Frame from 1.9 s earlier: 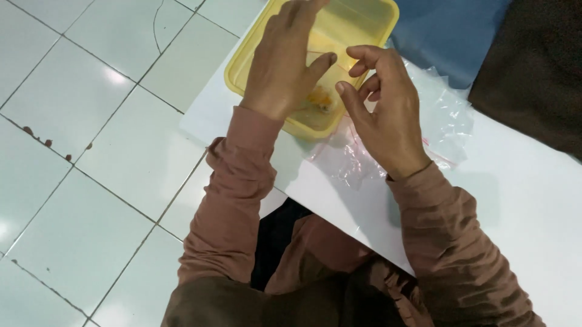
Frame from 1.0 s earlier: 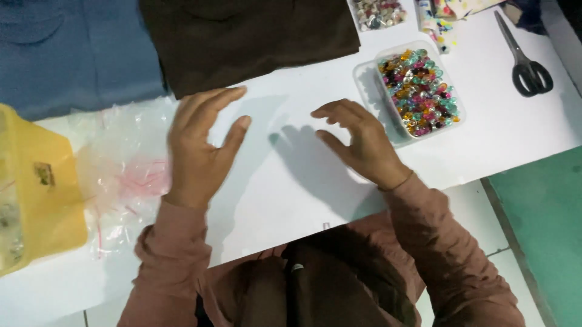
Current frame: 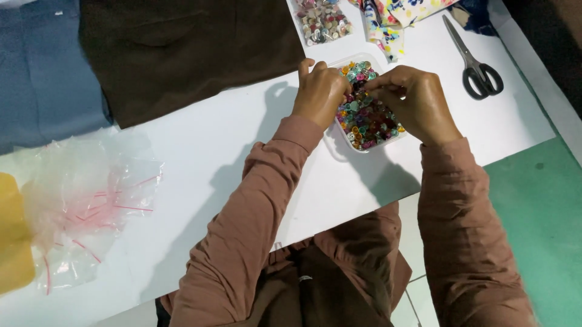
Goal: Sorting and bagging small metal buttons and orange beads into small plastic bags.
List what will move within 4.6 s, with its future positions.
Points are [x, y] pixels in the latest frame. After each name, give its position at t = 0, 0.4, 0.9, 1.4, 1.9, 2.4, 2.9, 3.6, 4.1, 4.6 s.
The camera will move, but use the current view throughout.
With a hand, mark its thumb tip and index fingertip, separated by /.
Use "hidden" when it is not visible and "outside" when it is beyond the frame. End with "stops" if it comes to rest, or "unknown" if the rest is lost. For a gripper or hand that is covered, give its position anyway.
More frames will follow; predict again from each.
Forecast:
left hand: [343, 99]/[345, 94] [337, 100]/[347, 108] [363, 88]/[368, 83] [350, 76]/[353, 68] [344, 91]/[344, 95] [337, 106]/[333, 113] [346, 83]/[346, 82] [336, 96]/[337, 97] [343, 96]/[344, 91] [279, 125]/[279, 118]
right hand: [372, 92]/[366, 83] [374, 112]/[361, 97] [374, 99]/[371, 96] [374, 94]/[368, 89] [355, 112]/[345, 103] [376, 95]/[370, 88] [356, 93]/[348, 86] [352, 100]/[348, 93] [353, 97]/[350, 87] [357, 95]/[354, 88]

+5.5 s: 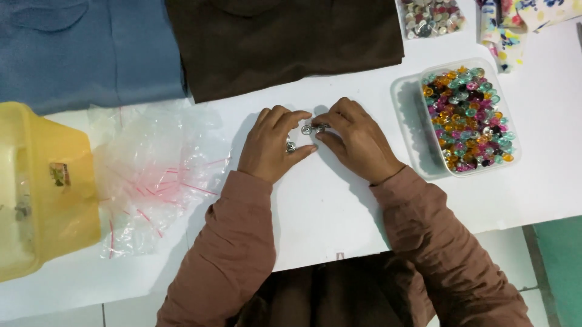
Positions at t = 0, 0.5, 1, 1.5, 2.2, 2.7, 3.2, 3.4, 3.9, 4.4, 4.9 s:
bunch of small metal buttons: [312, 130] [307, 132] [306, 134] [305, 135] [302, 134] [299, 133] [301, 134] [303, 133] [304, 132] [306, 134] [309, 134]
left hand: [308, 148]/[308, 116] [297, 150]/[298, 121] [303, 141]/[309, 117] [302, 138]/[308, 115] [310, 141]/[316, 117] [308, 141]/[311, 116] [306, 141]/[310, 116] [307, 141]/[311, 117] [307, 137]/[314, 117] [310, 144]/[315, 118] [304, 137]/[311, 115]
right hand: [319, 131]/[318, 121] [320, 134]/[316, 123] [326, 132]/[320, 124] [319, 134]/[312, 124] [327, 126]/[320, 120] [325, 130]/[331, 126] [318, 138]/[322, 137] [321, 134]/[319, 131] [331, 126]/[326, 121] [323, 136]/[319, 126] [336, 128]/[331, 117]

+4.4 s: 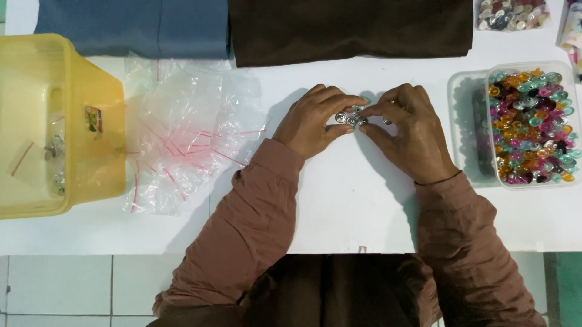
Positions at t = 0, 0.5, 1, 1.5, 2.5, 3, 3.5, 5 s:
small silver button: hidden [340, 115] [340, 114] [341, 115] [345, 106] [349, 102] [351, 97] [363, 112]
small silver button: hidden [375, 110] [367, 113] [367, 113] [396, 99] [402, 96] [409, 91] [371, 116]
left hand: [351, 130]/[363, 103] [344, 121]/[358, 99] [345, 118]/[359, 98] [348, 124]/[359, 100] [350, 104]/[349, 104] [346, 98]/[351, 92] [343, 98]/[353, 85] [361, 113]/[365, 105]
right hand: [367, 122]/[366, 112] [382, 117]/[380, 103] [385, 112]/[376, 98] [379, 116]/[371, 102] [401, 96]/[396, 93] [407, 95]/[397, 101] [412, 95]/[406, 96] [362, 117]/[366, 100]

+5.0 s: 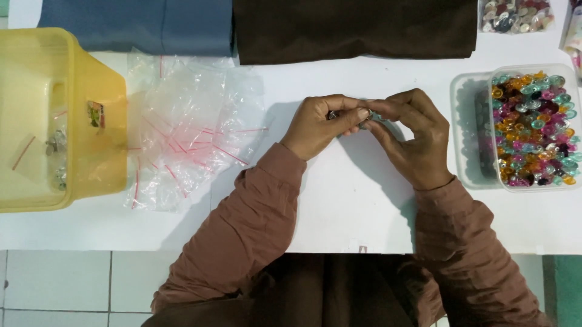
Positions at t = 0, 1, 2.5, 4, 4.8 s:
bunch of small metal buttons: [366, 122] hidden [361, 119] [351, 120] [367, 116]
small silver button: [367, 113] hidden [337, 112] hidden hidden
left hand: [365, 114]/[369, 106] [367, 122]/[369, 120] [342, 117]/[372, 95] [352, 128]/[353, 110] [353, 122]/[358, 107]
right hand: [366, 118]/[371, 101] [364, 129]/[368, 109] [369, 124]/[370, 109] [359, 130]/[356, 117] [376, 124]/[374, 107]

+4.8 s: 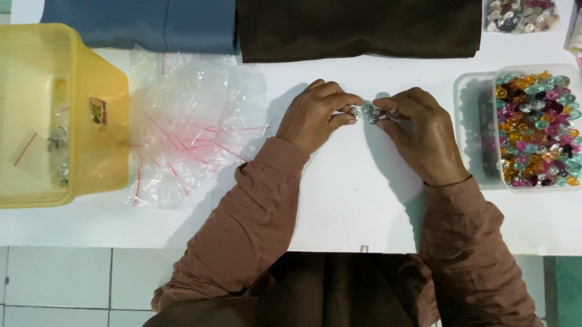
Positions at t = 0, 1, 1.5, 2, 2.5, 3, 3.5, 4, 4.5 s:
left hand: [355, 119]/[360, 104] [354, 106]/[357, 104] [362, 122]/[362, 106] [360, 127]/[361, 108] stops
right hand: [379, 121]/[377, 104] [376, 119]/[372, 109] [389, 108]/[383, 104] [371, 119]/[371, 112] [374, 121]/[366, 105] [398, 109]/[386, 102] [385, 117]/[380, 112] [375, 125]/[371, 111] [369, 127]/[368, 105]

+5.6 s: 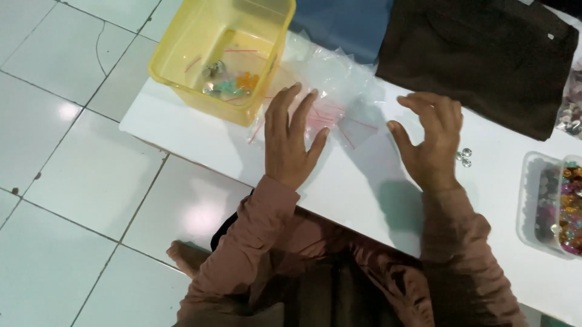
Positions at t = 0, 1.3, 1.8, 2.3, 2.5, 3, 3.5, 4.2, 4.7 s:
small clear zip bag: [357, 133] [385, 120] [425, 126] [472, 107] [459, 118] [486, 113] [487, 115] [470, 133] [464, 136]
left hand: [328, 125]/[316, 92] [391, 112]/[376, 98] [324, 79]/[336, 67] [473, 96]/[474, 95] [469, 110]/[463, 106] [475, 131]/[466, 129] [482, 114]/[481, 107] [467, 137]/[461, 128] [460, 148]/[486, 126]
right hand: [391, 118]/[399, 99] [419, 119]/[418, 106] [452, 121]/[453, 108] [475, 134]/[494, 115] [470, 135]/[492, 113] [479, 132]/[497, 116] [465, 140]/[482, 124] [475, 137]/[482, 130] [463, 142]/[470, 144]

